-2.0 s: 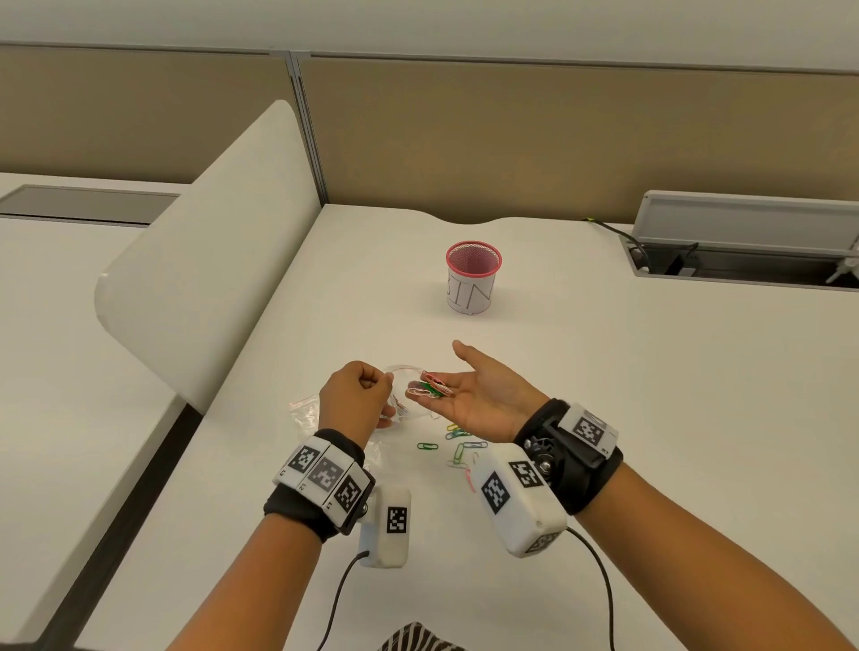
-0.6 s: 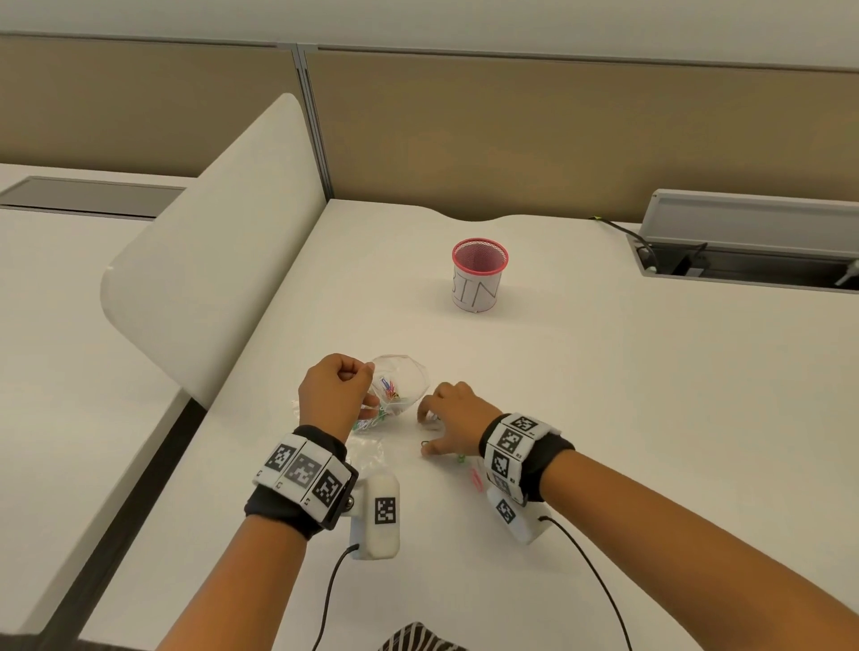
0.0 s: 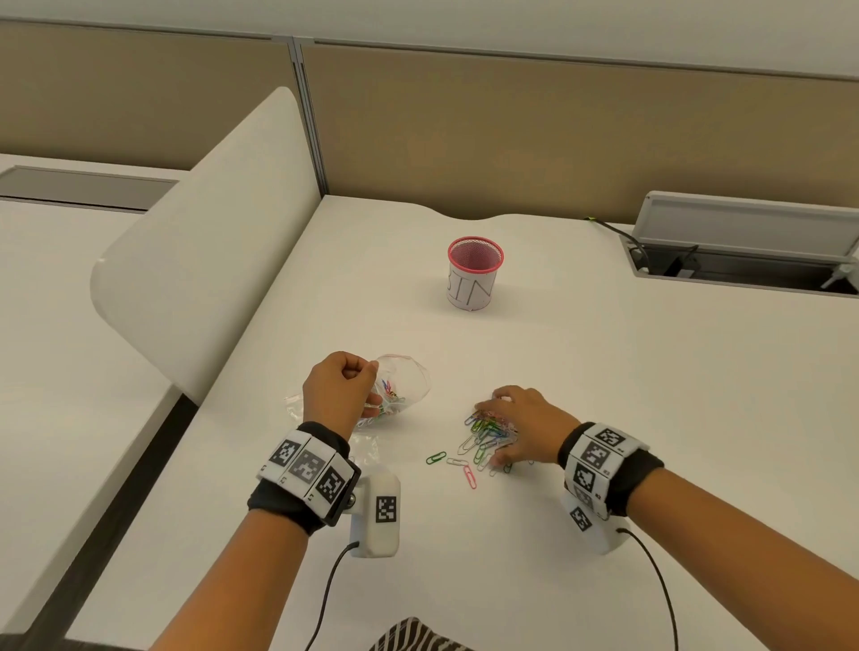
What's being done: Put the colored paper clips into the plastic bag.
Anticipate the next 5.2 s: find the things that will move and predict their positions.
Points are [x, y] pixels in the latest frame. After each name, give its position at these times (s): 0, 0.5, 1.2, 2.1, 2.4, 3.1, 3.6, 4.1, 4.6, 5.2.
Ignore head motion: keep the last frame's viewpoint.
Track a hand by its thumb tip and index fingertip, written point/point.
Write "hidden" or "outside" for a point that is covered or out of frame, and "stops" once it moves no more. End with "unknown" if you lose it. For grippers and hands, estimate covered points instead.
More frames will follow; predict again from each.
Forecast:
colored paper clips: [483, 439] [479, 444] [433, 376] [494, 444] [490, 442] [481, 427] [490, 428] [495, 434] [496, 435] [506, 415]
right hand: [489, 461]/[477, 408] [483, 424]/[478, 419] [437, 376]/[430, 370] [535, 395]/[513, 395] [513, 439]/[512, 418] [454, 469]/[458, 459] [423, 467]/[417, 463] [475, 415]/[473, 393] [510, 441]/[483, 430] [513, 396]/[506, 385]

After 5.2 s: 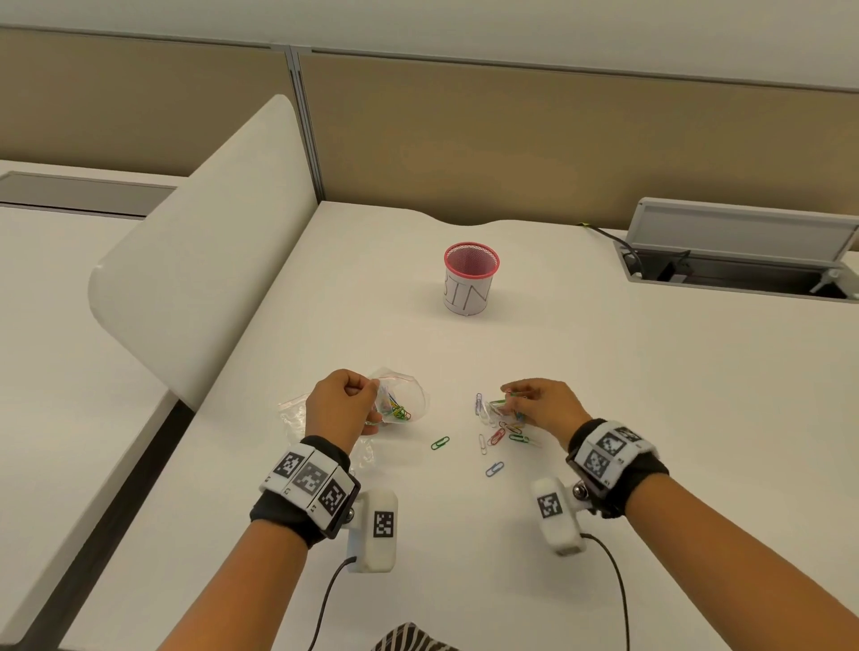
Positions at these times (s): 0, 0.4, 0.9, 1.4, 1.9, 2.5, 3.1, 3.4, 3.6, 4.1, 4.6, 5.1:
colored paper clips: [502, 419] [508, 402] [426, 395] [495, 420] [495, 420] [505, 418] [493, 407] [486, 425] [492, 428] [479, 433] [486, 433] [435, 390]
right hand: [509, 400]/[502, 389] [508, 383]/[500, 375] [422, 371]/[398, 387] [465, 357]/[455, 367] [453, 409]/[446, 416] [502, 482]/[522, 402] [492, 398]/[499, 363] [480, 426]/[473, 407] [509, 394]/[505, 378] [474, 466]/[466, 420] [495, 426]/[492, 420] [443, 390]/[438, 386]

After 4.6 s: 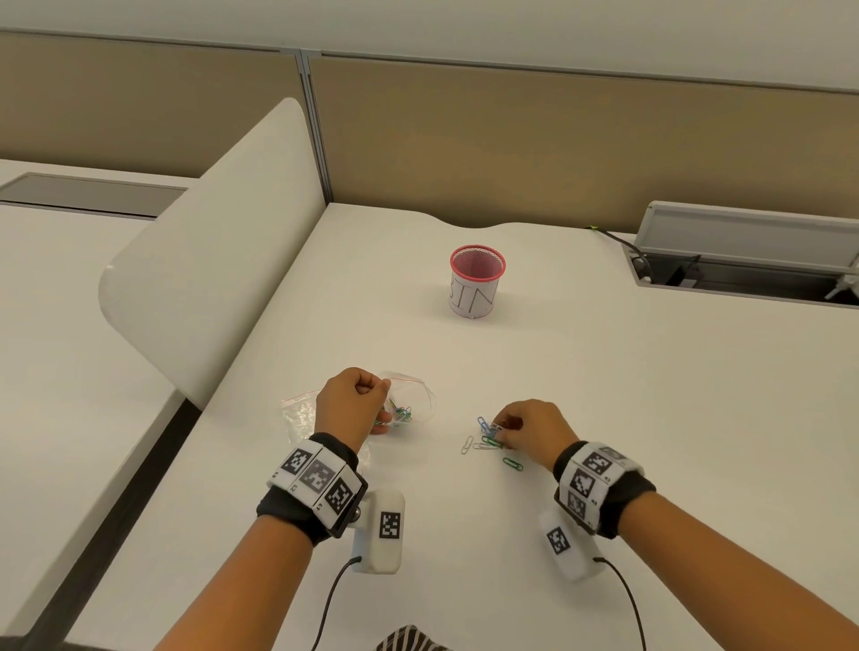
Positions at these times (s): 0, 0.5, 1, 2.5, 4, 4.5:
clear plastic zip bag: [407, 401] [410, 403] [405, 396] [408, 399] [392, 403] [375, 406]
colored paper clips: [490, 438] [439, 393] [482, 443] [466, 437] [395, 411] [378, 418]
left hand: [384, 378]/[382, 390] [391, 378]/[389, 389] [383, 372]/[381, 385] [386, 377]/[384, 389] [367, 375]/[364, 387] [349, 376]/[345, 387]
right hand: [499, 430]/[496, 425] [447, 393]/[442, 389] [434, 391]/[423, 377] [480, 434]/[480, 428] [431, 477]/[412, 465] [429, 502]/[383, 504]

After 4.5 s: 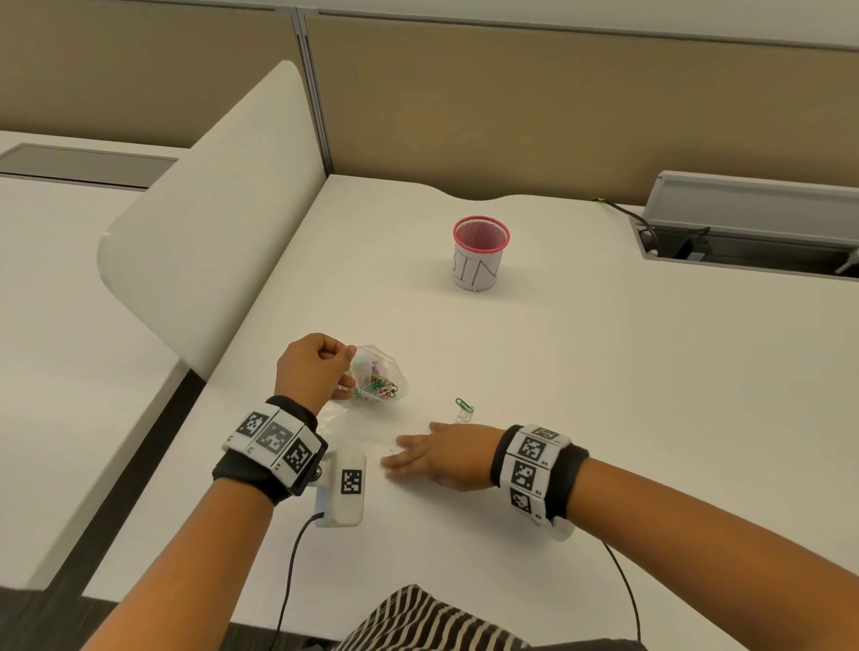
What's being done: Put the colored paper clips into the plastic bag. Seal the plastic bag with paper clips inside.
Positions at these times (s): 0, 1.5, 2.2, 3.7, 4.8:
clear plastic zip bag: [377, 376] [389, 381] [392, 381] [422, 375] [437, 373]
colored paper clips: [380, 387] [386, 390] [389, 391] [418, 382] [438, 375]
left hand: [351, 346]/[348, 357] [365, 350]/[362, 360] [371, 351]/[368, 361] [403, 338]/[400, 349] [408, 422]/[401, 401]
right hand: [431, 469]/[386, 471] [476, 422]/[450, 417] [483, 422]/[488, 415] [469, 404]/[483, 415] [460, 353]/[464, 349]

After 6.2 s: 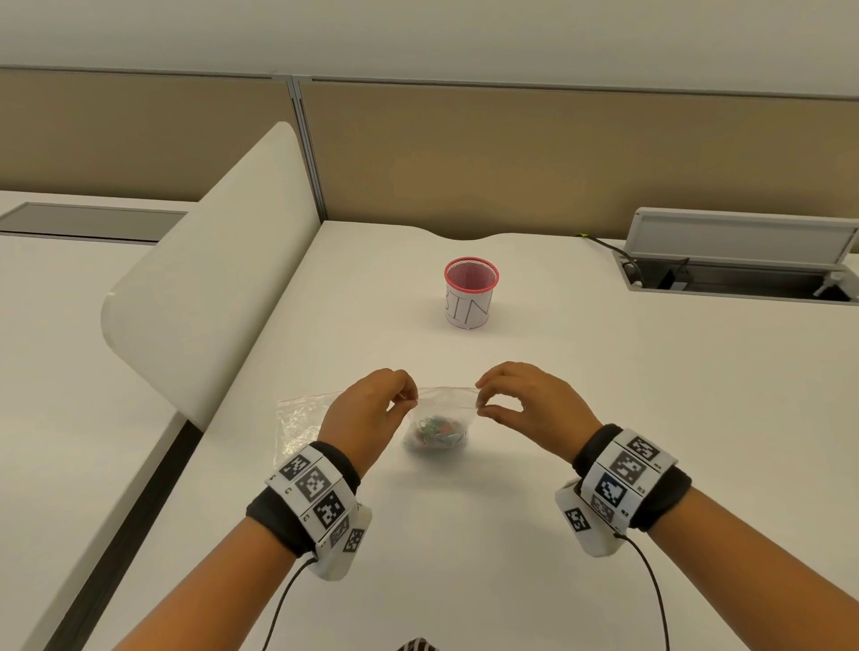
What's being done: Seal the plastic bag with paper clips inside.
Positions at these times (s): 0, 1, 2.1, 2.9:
clear plastic zip bag: [440, 420] [448, 430] [454, 442] [455, 444]
colored paper clips: [439, 432] [447, 441] [454, 447] [455, 450]
left hand: [409, 396]/[412, 400] [413, 408]/[417, 415] [448, 413]/[451, 407] [453, 409]/[452, 406]
right hand: [479, 410]/[477, 407] [491, 405]/[488, 391] [461, 416]/[462, 414] [454, 421]/[457, 420]

